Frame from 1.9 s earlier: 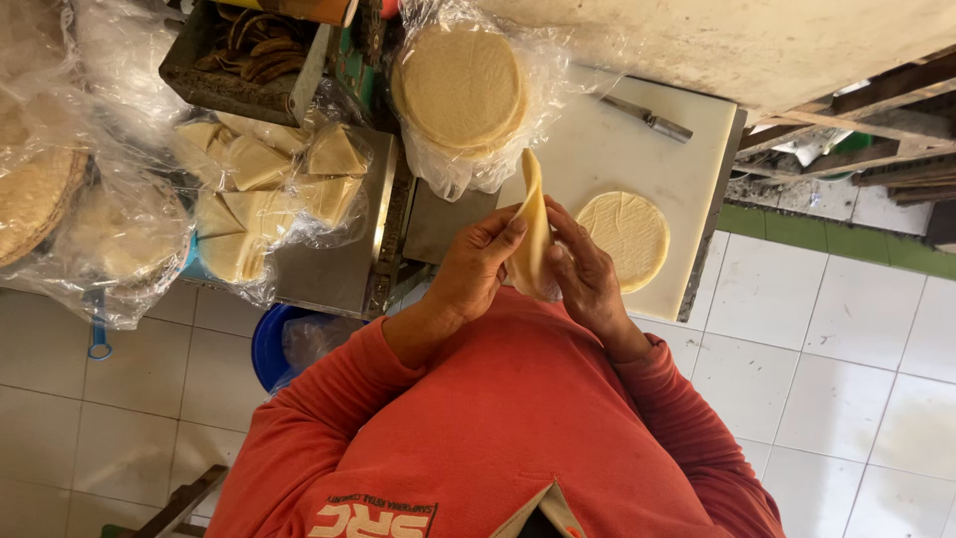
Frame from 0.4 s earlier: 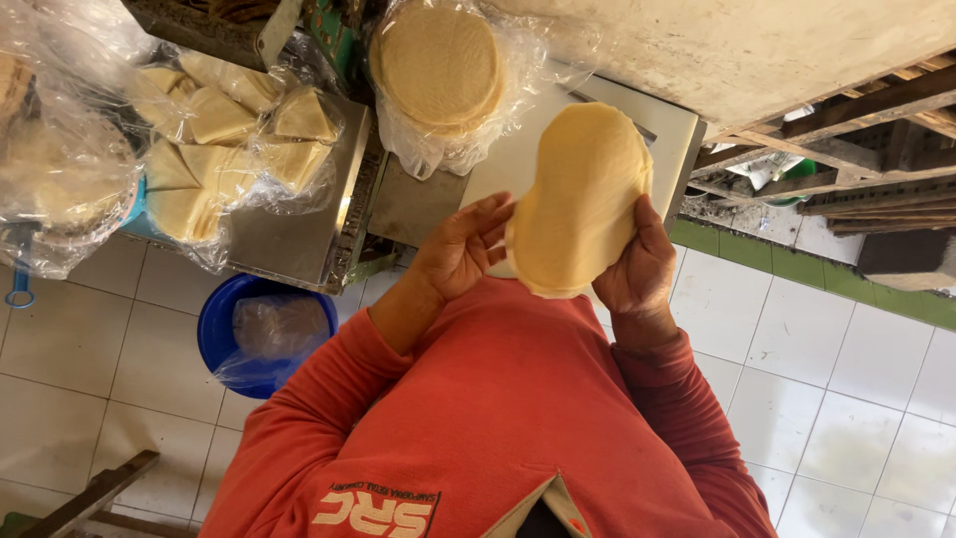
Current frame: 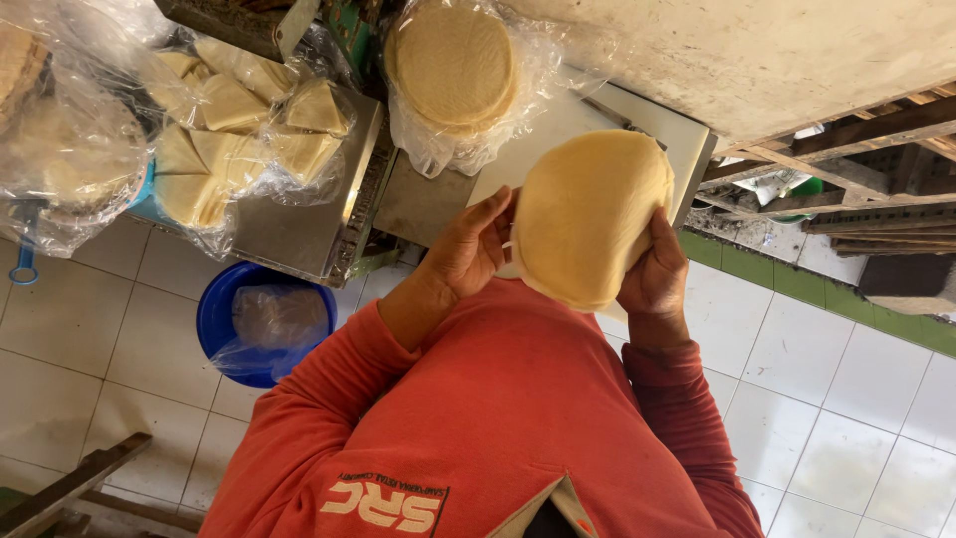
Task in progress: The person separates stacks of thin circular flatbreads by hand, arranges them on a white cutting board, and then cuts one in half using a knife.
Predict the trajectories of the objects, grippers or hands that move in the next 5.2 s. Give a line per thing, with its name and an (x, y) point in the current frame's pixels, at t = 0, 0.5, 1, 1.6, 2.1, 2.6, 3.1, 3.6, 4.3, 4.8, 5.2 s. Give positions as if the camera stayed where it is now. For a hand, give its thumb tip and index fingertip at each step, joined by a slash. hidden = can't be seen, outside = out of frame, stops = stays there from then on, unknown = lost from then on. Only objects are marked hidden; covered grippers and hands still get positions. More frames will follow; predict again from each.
stack of thin round flatbreads: (589, 218) (539, 202) (559, 229) (561, 229) (553, 212) (548, 217) (552, 218) (561, 214) (560, 216) (582, 211) (576, 217)
left hand: (503, 191)/(537, 195) (539, 220)/(558, 204) (553, 220)/(557, 223) (552, 224)/(560, 224) (557, 232)/(557, 230) (560, 233)/(554, 235) (556, 231)/(552, 235) (551, 235)/(553, 237) (567, 218)/(561, 213) (588, 211)/(579, 200) (571, 174)/(563, 180)
right hand: (662, 208)/(628, 180) (588, 221)/(605, 197) (571, 234)/(575, 218) (575, 236)/(577, 217) (570, 239)/(572, 221) (566, 246)/(568, 232) (581, 235)/(572, 230) (582, 223)/(576, 220) (578, 228)/(586, 210) (607, 197)/(597, 200) (649, 189)/(631, 190)

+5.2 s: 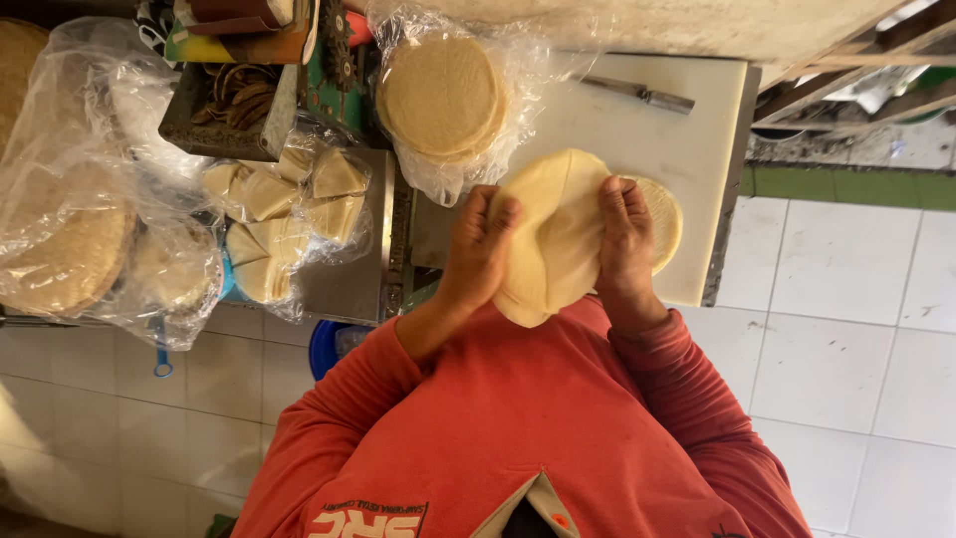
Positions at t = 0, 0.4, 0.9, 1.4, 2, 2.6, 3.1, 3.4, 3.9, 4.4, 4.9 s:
stack of thin round flatbreads: (541, 236) (500, 224) (476, 207) (454, 217) (443, 225) (447, 224) (443, 226) (436, 230) (436, 235) (437, 234) (444, 231)
single thin round flatbread: (583, 227) (585, 236) (648, 276) (725, 207) (683, 212) (680, 212) (677, 212) (681, 209) (673, 194) (663, 216) (663, 216)
left hand: (513, 202)/(516, 206) (464, 170)/(479, 162) (434, 161)/(456, 147) (422, 177)/(435, 163) (418, 190)/(426, 175) (416, 195)/(432, 179) (413, 197)/(428, 180) (408, 202)/(421, 182) (410, 207)/(423, 189) (412, 202)/(425, 185) (417, 202)/(429, 188)
right hand: (612, 187)/(597, 191) (640, 208)/(608, 204) (713, 272)/(691, 260) (688, 222)/(686, 219) (655, 234)/(665, 231) (621, 231)/(624, 233) (622, 226)/(626, 227) (641, 221)/(647, 223) (691, 162)/(696, 167) (713, 204)/(714, 210) (715, 207)/(718, 212)

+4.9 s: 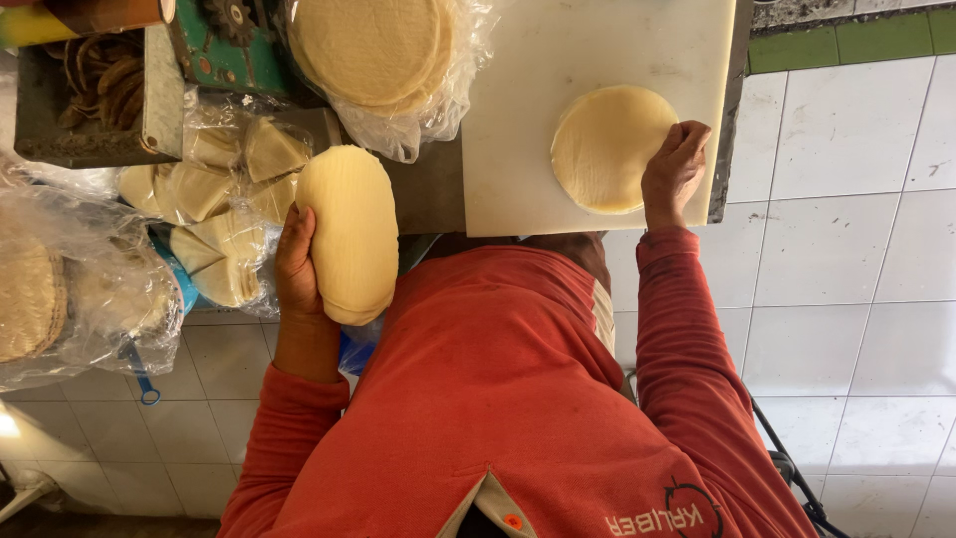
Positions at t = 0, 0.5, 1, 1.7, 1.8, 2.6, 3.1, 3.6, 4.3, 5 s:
stack of thin round flatbreads: (350, 233) (393, 204) (434, 199) (377, 205) (358, 208) (323, 209) (476, 215) (475, 201) (483, 197) (476, 217)
small stack of round flatbreads: hidden hidden hidden (524, 176) (528, 177) (513, 164) (502, 167) stops
left hand: (305, 210)/(321, 185) (365, 179)/(375, 170) (450, 229)/(435, 190) (304, 212)/(329, 178) (287, 214)/(315, 177) (266, 225)/(280, 203) (413, 201)/(391, 168) (441, 220)/(398, 171) (480, 233)/(471, 171) (449, 243)/(460, 174)
right hand: (676, 125)/(681, 131) (515, 196)/(528, 141) (449, 264)/(451, 197) (549, 180)/(518, 161) (557, 181)/(530, 159) (525, 178)/(534, 156) (525, 162)/(455, 156) (539, 164)/(478, 160) (484, 239)/(480, 223) (473, 262)/(470, 249)

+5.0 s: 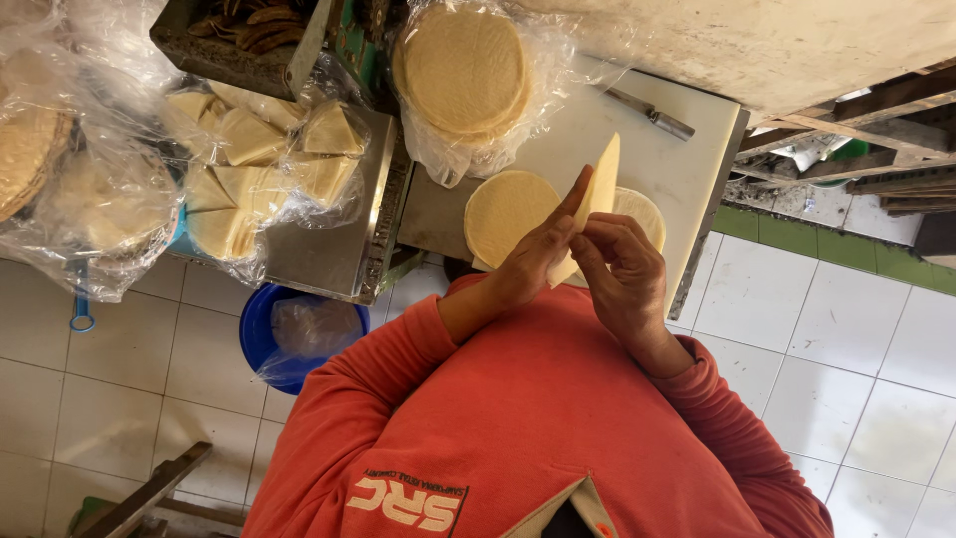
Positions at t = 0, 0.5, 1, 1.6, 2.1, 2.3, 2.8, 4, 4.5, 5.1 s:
stack of thin round flatbreads: (593, 206) (600, 211) (582, 211) (593, 199) (592, 220) (593, 220) (586, 219) (581, 224) (583, 233) (566, 236)
left hand: (564, 220)/(584, 171) (570, 224)/(598, 185) (556, 196)/(573, 194) (557, 217)/(575, 215) (567, 234)/(582, 238) (574, 247)/(589, 232) (575, 248)/(589, 217) (578, 260)/(588, 220) (573, 255)/(580, 220) (556, 232)/(566, 231)
right hand: (576, 243)/(576, 232) (586, 237)/(586, 231) (613, 234)/(604, 223) (575, 247)/(580, 233) (592, 253)/(601, 239) (600, 255)/(608, 242) (591, 276)/(601, 256) (596, 261)/(594, 256) (603, 263)/(606, 259) (581, 282)/(588, 275)

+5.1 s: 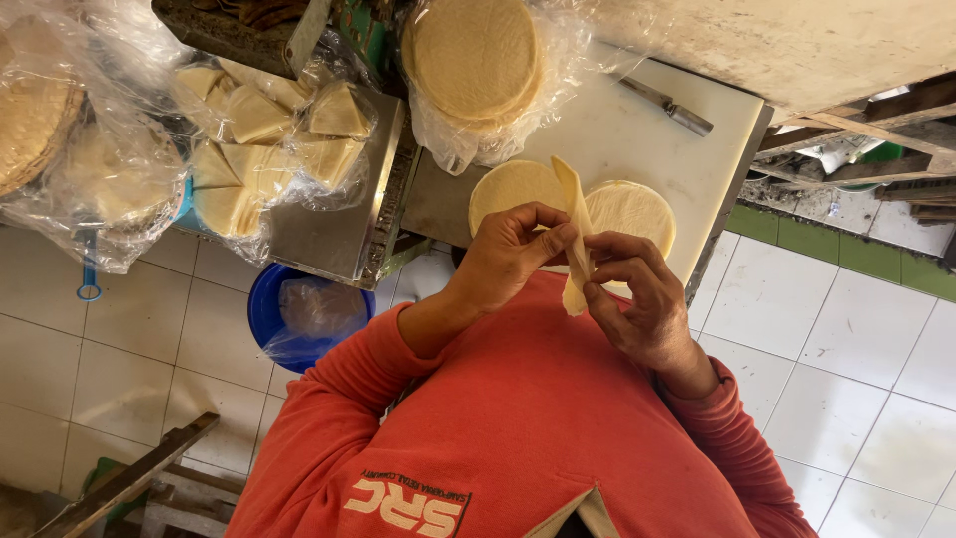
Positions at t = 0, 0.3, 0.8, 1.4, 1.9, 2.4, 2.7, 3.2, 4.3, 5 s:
stack of thin round flatbreads: (575, 236) (577, 241) (574, 248) (584, 250) (584, 244) (580, 241) (588, 232) (600, 244) (583, 225) (498, 200)
left hand: (565, 231)/(575, 230) (568, 233)/(577, 234) (585, 243)/(585, 242) (581, 246)/(585, 250) (582, 255)/(579, 255) (586, 235)/(593, 226) (590, 232)/(596, 230) (595, 239)/(601, 231) (561, 180)/(574, 182) (452, 133)/(480, 135)
right hand: (588, 284)/(596, 277) (593, 286)/(599, 277) (598, 260)/(611, 243) (625, 254)/(624, 242) (614, 252)/(609, 242) (603, 250)/(610, 246) (620, 243)/(617, 230) (630, 230)/(620, 223) (656, 205)/(638, 207) (691, 224)/(675, 225)

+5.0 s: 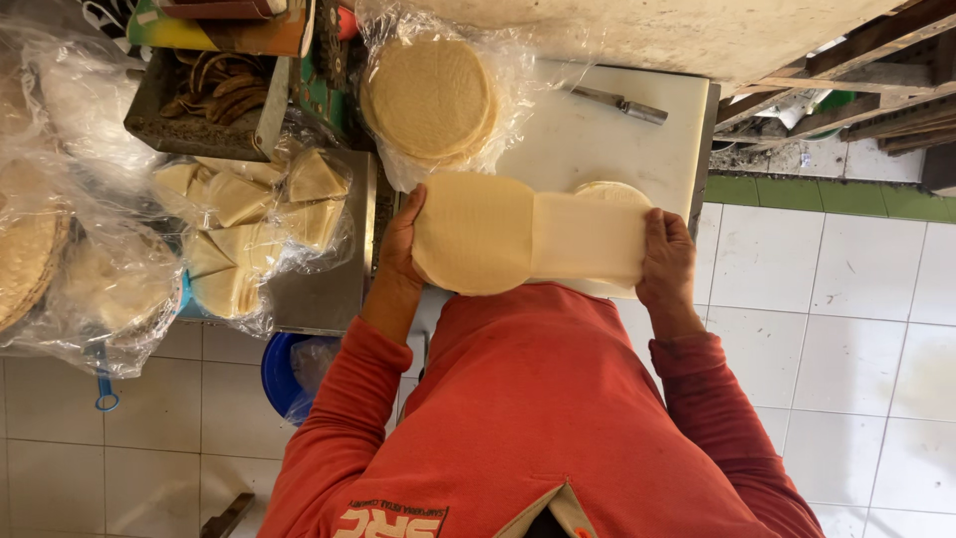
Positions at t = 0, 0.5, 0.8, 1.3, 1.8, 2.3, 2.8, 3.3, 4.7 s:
stack of thin round flatbreads: (474, 233) (398, 256) (403, 255) (405, 281) (415, 272) (419, 267) (421, 268) (464, 248) (556, 255)
single thin round flatbread: (590, 238) (654, 260) (594, 228) (614, 228) (618, 224) (619, 226) (620, 225) (629, 228) (629, 228)
left hand: (417, 183)/(444, 178) (364, 208)/(375, 204) (369, 224)/(383, 218) (367, 241)/(375, 237) (378, 235)/(388, 228) (385, 231)/(394, 228) (390, 229)/(398, 227) (445, 207)/(447, 204) (564, 272)/(546, 211)
right hand: (660, 213)/(646, 216) (660, 232)/(661, 233) (639, 203)/(636, 202) (659, 203)/(661, 195) (668, 215)/(692, 194) (676, 221)/(694, 204) (677, 221)/(695, 205) (620, 219)/(630, 195) (576, 263)/(572, 254)

